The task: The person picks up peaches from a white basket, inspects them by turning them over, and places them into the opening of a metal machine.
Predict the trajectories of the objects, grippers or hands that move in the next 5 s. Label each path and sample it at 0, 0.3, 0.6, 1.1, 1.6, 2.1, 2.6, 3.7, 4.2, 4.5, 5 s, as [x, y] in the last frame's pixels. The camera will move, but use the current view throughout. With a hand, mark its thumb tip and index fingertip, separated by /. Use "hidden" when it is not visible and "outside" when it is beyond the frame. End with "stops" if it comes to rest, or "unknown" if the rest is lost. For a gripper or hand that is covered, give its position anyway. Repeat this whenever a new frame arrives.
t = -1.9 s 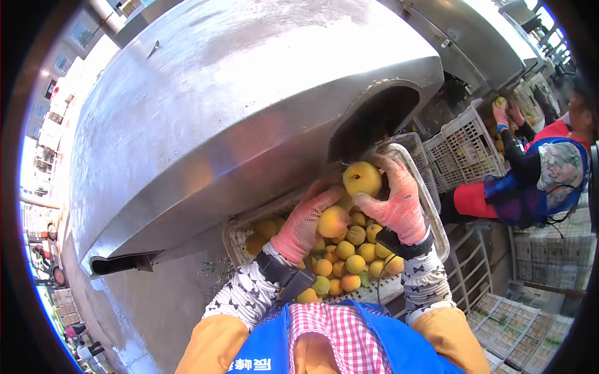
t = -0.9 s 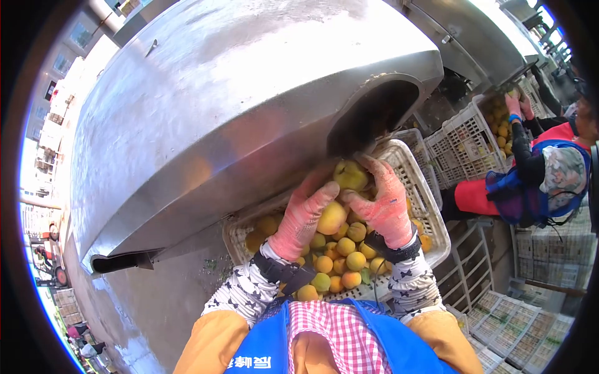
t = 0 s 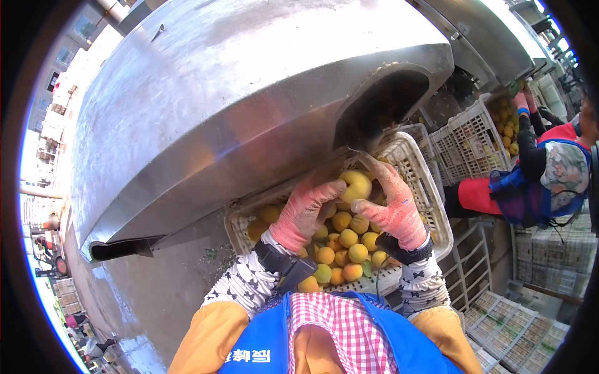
blushed yellow peach: [355, 186] [366, 134] [360, 100] hidden hidden hidden hidden hidden hidden hidden hidden
pale yellow peach: hidden hidden hidden [359, 209] [359, 212] [366, 150] hidden hidden hidden hidden hidden
yellow peach: hidden hidden hidden hidden [312, 235] [335, 215] [327, 198] [384, 154] hidden hidden hidden
yellow-green peach: hidden hidden hidden hidden hidden hidden hidden hidden [365, 200] [363, 143] [362, 130]
yellow peach: hidden hidden hidden hidden hidden hidden hidden [334, 215] [337, 210] [337, 203] [326, 196]
left hand: [339, 179]/[349, 162] [327, 199]/[329, 188] [281, 241]/[285, 216] [268, 252]/[265, 230] [338, 199]/[350, 210] [347, 178]/[352, 169] [326, 191]/[323, 176] [337, 213]/[340, 202] [342, 186]/[358, 184] [339, 203]/[348, 181] [323, 193]/[329, 183]
right hand: [354, 203]/[363, 159] [356, 144]/[378, 114] [344, 109]/[367, 88] [364, 228]/[359, 215] [375, 228]/[354, 187] [355, 162]/[381, 127] [343, 196]/[351, 155] [408, 152]/[386, 144] [360, 221]/[367, 171] [363, 139]/[375, 121] [349, 136]/[372, 107]

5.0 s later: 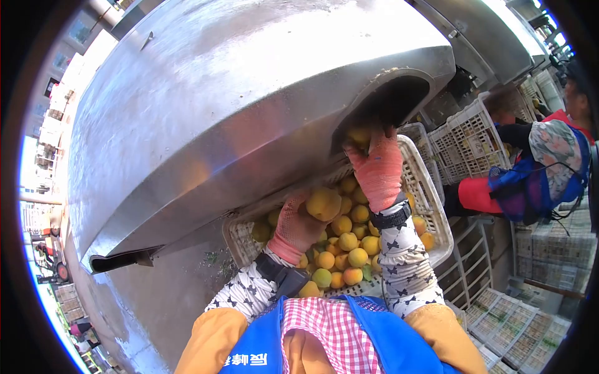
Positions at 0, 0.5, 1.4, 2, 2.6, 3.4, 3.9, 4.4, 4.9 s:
yellow peach: [323, 204] [338, 194] [356, 98] hidden hidden hidden hidden hidden hidden
golden peach: hidden hidden hidden [375, 218] [378, 175] hidden hidden hidden hidden
pale yellow peach: hidden hidden hidden hidden hidden [386, 241] [338, 263] [361, 203] hidden
golden peach: hidden hidden hidden hidden hidden [286, 250] [310, 240] [334, 203] [305, 221]
golden peach: hidden hidden hidden hidden hidden [272, 242] [288, 230] [308, 196] [271, 213]
left hand: [319, 201]/[326, 190] [322, 192]/[328, 175] [322, 224]/[312, 208] [342, 252]/[349, 232] [338, 260]/[340, 241] [274, 251]/[290, 238] [275, 231]/[305, 217] [295, 197]/[329, 177] [251, 215]/[290, 199]
right hand: [345, 143]/[369, 112] [332, 214]/[350, 172] [349, 125]/[369, 107] [376, 235]/[375, 221] [372, 188]/[379, 151] [382, 245]/[384, 223] [354, 255]/[332, 237] [359, 224]/[368, 174] [351, 125]/[363, 99]

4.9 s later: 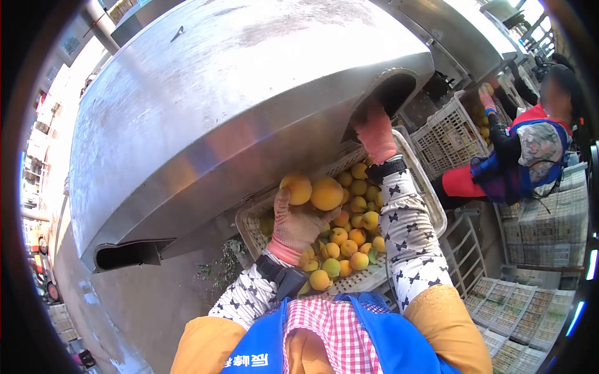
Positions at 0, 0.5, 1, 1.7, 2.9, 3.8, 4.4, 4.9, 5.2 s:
golden peach: [327, 194] [381, 184] [362, 123] hidden hidden hidden hidden hidden hidden
golden peach: [296, 189] [338, 192] [331, 178] [369, 138] hidden hidden hidden hidden hidden
golden peach: hidden hidden hidden hidden [361, 180] [341, 173] [360, 128] hidden hidden
left hand: [280, 190]/[310, 177] [324, 198]/[355, 179] [326, 183]/[331, 170] [355, 185]/[343, 167] [347, 174]/[367, 171] [336, 180]/[339, 168] [345, 178]/[351, 177] [376, 239]/[373, 214] [370, 233]/[374, 221]
right hand: [351, 121]/[360, 98] [388, 206]/[384, 159] [355, 127]/[372, 106] [363, 150]/[378, 122] [384, 201]/[392, 165] [366, 131]/[376, 104] [353, 138]/[375, 106] [391, 169]/[392, 154] [388, 219]/[394, 206]

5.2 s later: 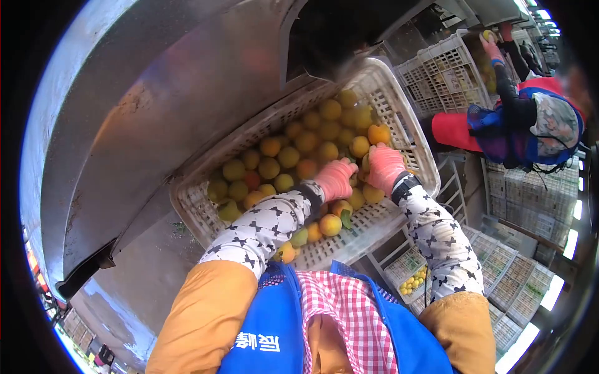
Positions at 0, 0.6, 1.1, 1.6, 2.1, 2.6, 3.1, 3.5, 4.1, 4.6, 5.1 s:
yellow peach: [371, 161] [331, 63] hidden hidden hidden hidden hidden hidden hidden hidden hidden
yellow peach: hidden hidden [301, 137] [334, 91] hidden hidden hidden hidden hidden hidden hidden
orange-yellow peach: hidden hidden [285, 178] [322, 152] [296, 124] [319, 24] hidden hidden hidden hidden hidden
yellow peach: hidden hidden hidden hidden hidden hidden [358, 139] [365, 138] [359, 86] hidden hidden
orange-yellow peach: hidden hidden hidden hidden hidden hidden hidden [328, 139] [301, 93] [319, 109] outside
yellow-green peach: hidden hidden hidden hidden hidden hidden hidden [313, 156] [320, 136] [304, 152] [304, 128]
left hand: [343, 189]/[348, 173] [325, 232]/[333, 213] [287, 135]/[308, 131] [331, 99]/[330, 82] [295, 124]/[298, 96] [313, 147]/[309, 132] [328, 166]/[319, 139] [330, 143]/[327, 139] [273, 98]/[316, 84] [294, 95]/[319, 91] [307, 128]/[305, 108]
right hand: [367, 174]/[374, 156] [323, 72]/[342, 26] [327, 152]/[329, 99] [328, 123]/[353, 64] [321, 97]/[350, 47] [309, 50]/[327, 28] [364, 158]/[358, 142] [376, 160]/[366, 118] [349, 110]/[378, 58] [336, 139]/[330, 60] [324, 39]/[351, 10]

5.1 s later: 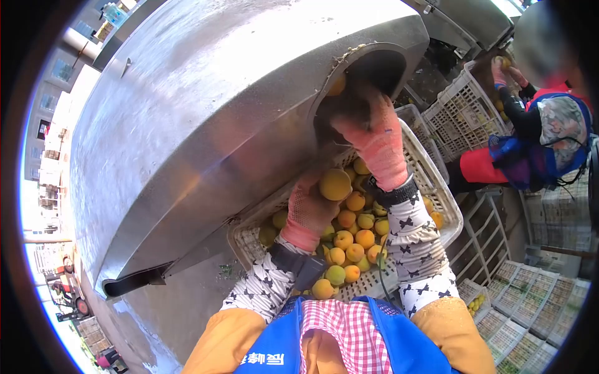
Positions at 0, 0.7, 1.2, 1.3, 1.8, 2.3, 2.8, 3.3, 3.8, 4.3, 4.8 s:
yellow-green peach: [335, 184] [356, 180] [345, 121] [339, 97] hidden hidden hidden hidden hidden hidden hidden
large yellow peach: hidden hidden hidden hidden [389, 171] [382, 144] [351, 126] hidden hidden hidden hidden
yellow peach: hidden hidden hidden hidden hidden hidden hidden [364, 167] [369, 184] [369, 172] [349, 127]
yellow-green peach: hidden hidden hidden hidden hidden hidden hidden [343, 197] [336, 182] [329, 174] [326, 176]
orange peach: hidden hidden hidden hidden hidden hidden hidden [341, 220] [339, 214] [336, 213] [332, 210]
left hand: [337, 185]/[335, 168] [345, 184]/[343, 149] [342, 186]/[341, 176] [346, 202]/[339, 188] [371, 206]/[357, 190] [373, 181]/[353, 182] [370, 179]/[355, 180] [333, 195]/[344, 197] [312, 180]/[341, 176] [301, 175]/[339, 160] [309, 181]/[334, 169]
right hand: [338, 119]/[354, 90] [359, 198]/[363, 159] [342, 129]/[354, 98] [335, 112]/[345, 83] [392, 176]/[395, 161] [375, 158]/[393, 116] [338, 142]/[361, 104] [362, 168]/[370, 154] [375, 202]/[374, 165] [370, 198]/[372, 145] [344, 139]/[359, 100]

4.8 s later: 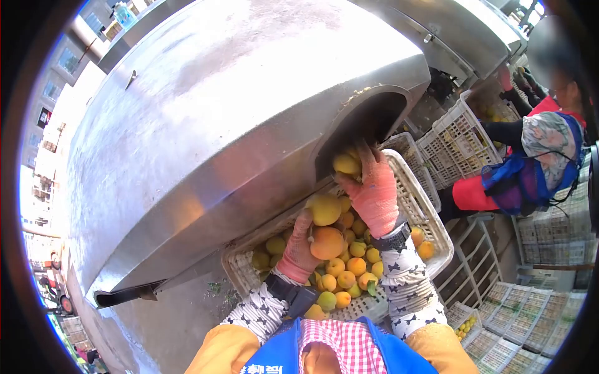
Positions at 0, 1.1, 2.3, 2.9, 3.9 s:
yellow-green peach: [323, 209] [345, 196] hidden hidden hidden
orange peach: [327, 242] [335, 236] [322, 238] [337, 223] hidden
left hand: [306, 214]/[330, 201] [328, 202]/[336, 181] [327, 235]/[323, 213] [348, 234]/[341, 209] [319, 250]/[322, 233]
right hand: [342, 173]/[358, 136] [338, 212]/[347, 174] [333, 163]/[349, 134] [347, 243]/[348, 203] [408, 241]/[410, 228]

